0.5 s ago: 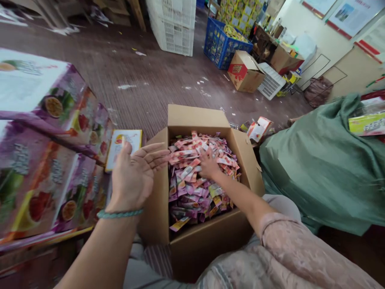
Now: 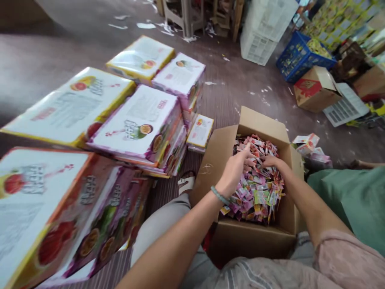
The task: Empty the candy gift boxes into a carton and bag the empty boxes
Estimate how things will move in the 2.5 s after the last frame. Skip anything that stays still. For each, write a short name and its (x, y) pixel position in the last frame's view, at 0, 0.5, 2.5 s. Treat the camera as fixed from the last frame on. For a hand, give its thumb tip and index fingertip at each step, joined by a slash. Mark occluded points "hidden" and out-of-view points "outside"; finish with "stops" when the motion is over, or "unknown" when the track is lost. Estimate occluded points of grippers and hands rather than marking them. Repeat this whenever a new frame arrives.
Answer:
left hand: (251, 142)/(256, 159) (217, 152)/(231, 164) (229, 199)/(219, 193)
right hand: (262, 166)/(260, 159) (191, 140)/(199, 134) (193, 139)/(206, 129)

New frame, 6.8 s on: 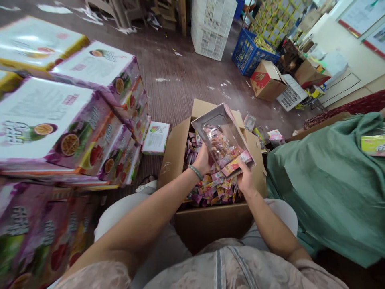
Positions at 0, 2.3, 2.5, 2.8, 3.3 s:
yellow and pink candy box: (223, 140) (259, 121) stops
left hand: (205, 138)/(211, 144) (190, 173)/(182, 161) unknown

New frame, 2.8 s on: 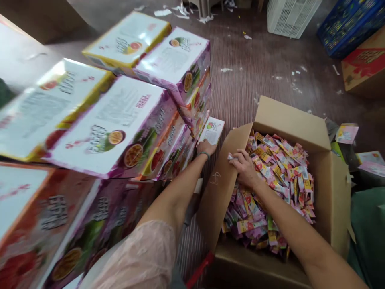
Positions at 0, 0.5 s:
left hand: (218, 144)/(208, 143) (219, 147)/(201, 135)

